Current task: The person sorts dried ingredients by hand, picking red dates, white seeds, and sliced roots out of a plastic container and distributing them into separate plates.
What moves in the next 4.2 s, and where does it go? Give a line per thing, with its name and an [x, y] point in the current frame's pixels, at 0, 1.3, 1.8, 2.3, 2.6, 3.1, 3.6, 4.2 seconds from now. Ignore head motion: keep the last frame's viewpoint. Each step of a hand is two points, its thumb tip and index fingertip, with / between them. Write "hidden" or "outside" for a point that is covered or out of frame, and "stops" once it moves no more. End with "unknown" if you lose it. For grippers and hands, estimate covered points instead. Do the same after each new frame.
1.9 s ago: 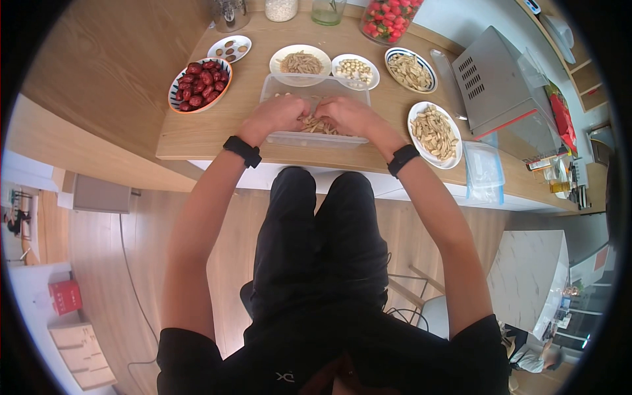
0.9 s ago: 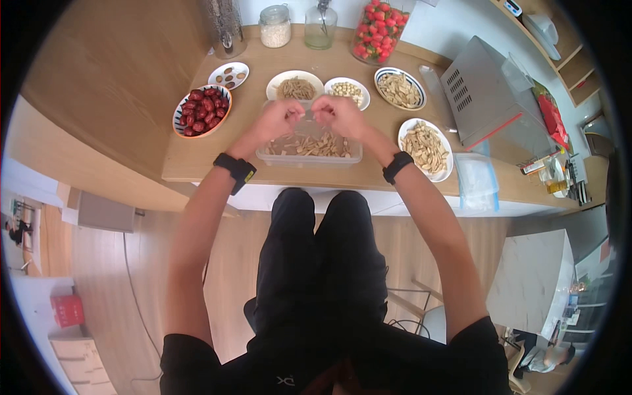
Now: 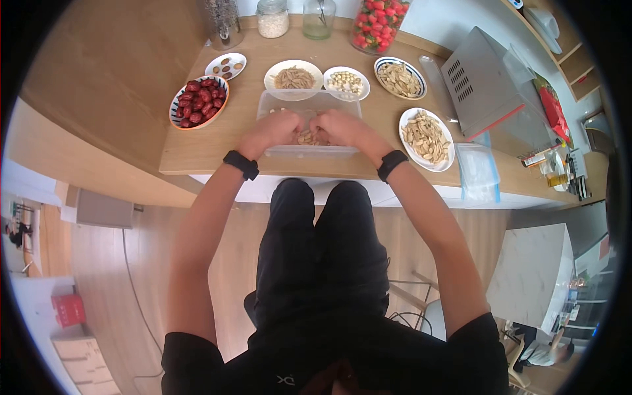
pinch of thin dried root pieces: hidden hidden hidden [318, 125] [318, 121] [319, 118] [315, 68] hidden
left hand: [294, 136]/[294, 132] [279, 67]/[283, 61] [297, 141]/[301, 129] [295, 134]/[300, 130] [304, 138]/[308, 130] [310, 131]/[314, 125] [293, 78]/[292, 76] [272, 141]/[276, 142]
right hand: [322, 134]/[317, 131] [312, 73]/[314, 73] [322, 141]/[317, 133] [328, 132]/[323, 130] [327, 130]/[321, 126] [327, 126]/[321, 122] [315, 74]/[310, 70] [334, 146]/[330, 146]

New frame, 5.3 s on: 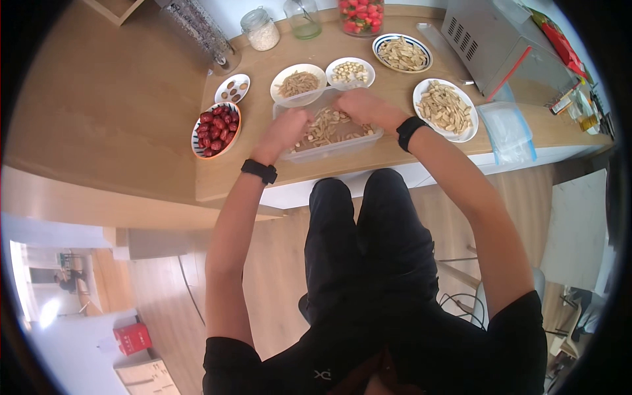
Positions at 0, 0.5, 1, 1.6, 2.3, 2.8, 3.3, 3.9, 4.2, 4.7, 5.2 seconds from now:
white seed: hidden hidden hidden hidden hidden [327, 116] [349, 56] hidden hidden hidden hidden
left hand: [304, 128]/[306, 122] [299, 113]/[308, 98] [294, 105]/[305, 94] [298, 107]/[308, 101] [301, 133]/[309, 114] [307, 133]/[317, 117] [310, 134]/[318, 129] [312, 125]/[320, 120] [329, 62]/[332, 59] [318, 87]/[318, 87] [302, 143]/[301, 142]
right hand: [349, 113]/[343, 110] [319, 145]/[314, 144] [295, 152]/[293, 147] [310, 153]/[306, 152] [338, 123]/[330, 122] [334, 122]/[331, 118] [343, 58]/[345, 54] [339, 83]/[347, 87] [338, 84]/[348, 91] stops

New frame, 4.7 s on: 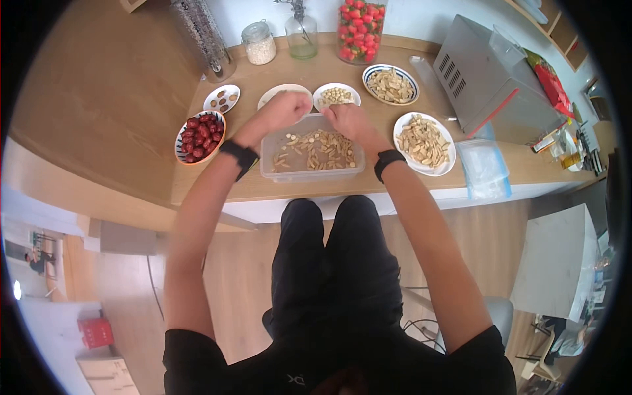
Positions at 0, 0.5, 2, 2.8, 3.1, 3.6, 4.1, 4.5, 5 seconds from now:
white seed: hidden hidden hidden hidden hidden [309, 153] [317, 96] [328, 89] hidden
left hand: [304, 110]/[304, 110] [281, 162]/[280, 161] [304, 155]/[306, 153] [305, 154]/[306, 152] [305, 154]/[308, 151] [305, 156]/[309, 151] [311, 105]/[320, 103] [328, 92]/[327, 87] [303, 154]/[311, 140]
right hand: [323, 109]/[332, 116] [322, 109]/[332, 117] [346, 153]/[343, 147] [333, 98]/[334, 96] [330, 150]/[327, 148] [333, 150]/[332, 145] stops

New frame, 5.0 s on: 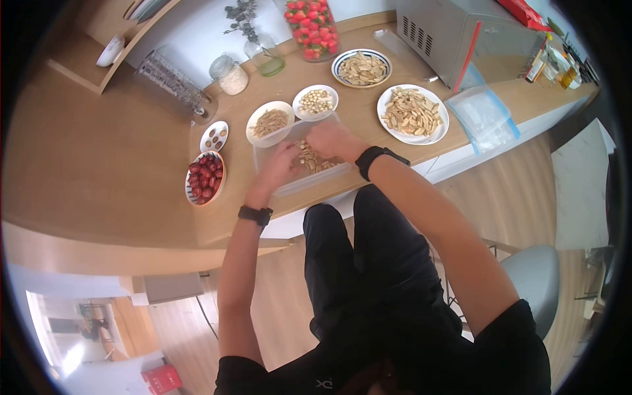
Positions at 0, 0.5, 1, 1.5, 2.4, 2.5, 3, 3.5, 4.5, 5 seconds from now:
white seed: [307, 144] [303, 91] hidden hidden hidden hidden hidden hidden hidden hidden
right hand: [322, 148]/[321, 146] [302, 96]/[300, 92] [302, 147]/[297, 144] [304, 154]/[300, 149] [297, 107]/[297, 103] [304, 94]/[305, 90] [304, 112]/[302, 109] [314, 139]/[307, 137] [322, 140]/[313, 137] [318, 146]/[311, 142]

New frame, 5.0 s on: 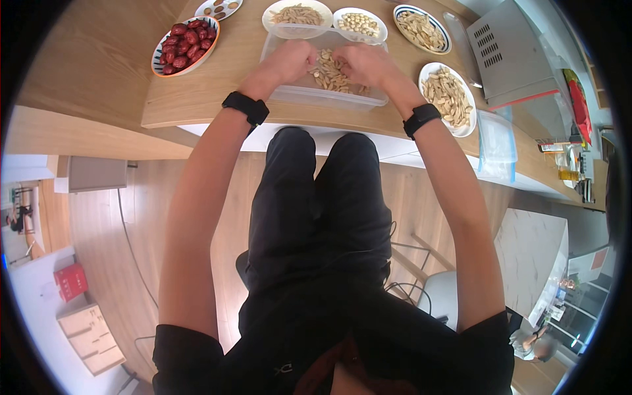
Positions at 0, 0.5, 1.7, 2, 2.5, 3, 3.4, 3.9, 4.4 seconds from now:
pinch of thin dried root pieces: hidden hidden [318, 62] [321, 44] [287, 2] hidden hidden hidden hidden
left hand: [306, 63]/[310, 61] [310, 61]/[314, 57] [309, 65]/[316, 62] [319, 44]/[323, 43] [295, 8]/[300, 5] [277, 25]/[287, 22] [289, 63]/[290, 61] [301, 68]/[305, 64] [309, 66]/[312, 60]
right hand: [348, 67]/[340, 60] [345, 65]/[345, 62] [343, 65]/[344, 62] [340, 62]/[338, 61] [338, 61]/[335, 58] [326, 9]/[322, 9] [332, 29]/[325, 25] [338, 69]/[335, 65] [334, 58]/[330, 53]

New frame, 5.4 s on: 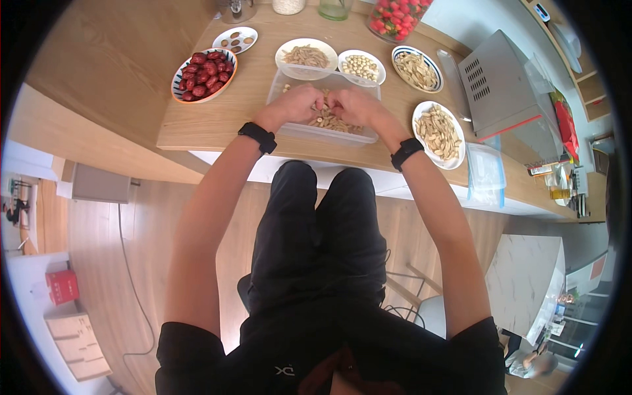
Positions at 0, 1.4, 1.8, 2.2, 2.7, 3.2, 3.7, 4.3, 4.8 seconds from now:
pinch of thin dried root pieces: hidden hidden [319, 108] [323, 101] [309, 33] hidden hidden hidden hidden
left hand: [315, 115]/[319, 107] [319, 113]/[319, 104] [317, 111]/[316, 106] [323, 105]/[324, 102] [312, 37]/[312, 35] [312, 75]/[314, 72] [305, 100]/[309, 97] [297, 94]/[297, 93] [309, 103]/[311, 102]
right hand: [337, 110]/[336, 106] [348, 114]/[348, 111] [348, 115]/[350, 109] [348, 116]/[349, 111] [350, 116]/[350, 112] [350, 115]/[350, 111] [345, 111]/[342, 107] [331, 119]/[331, 118] [346, 88]/[344, 86]

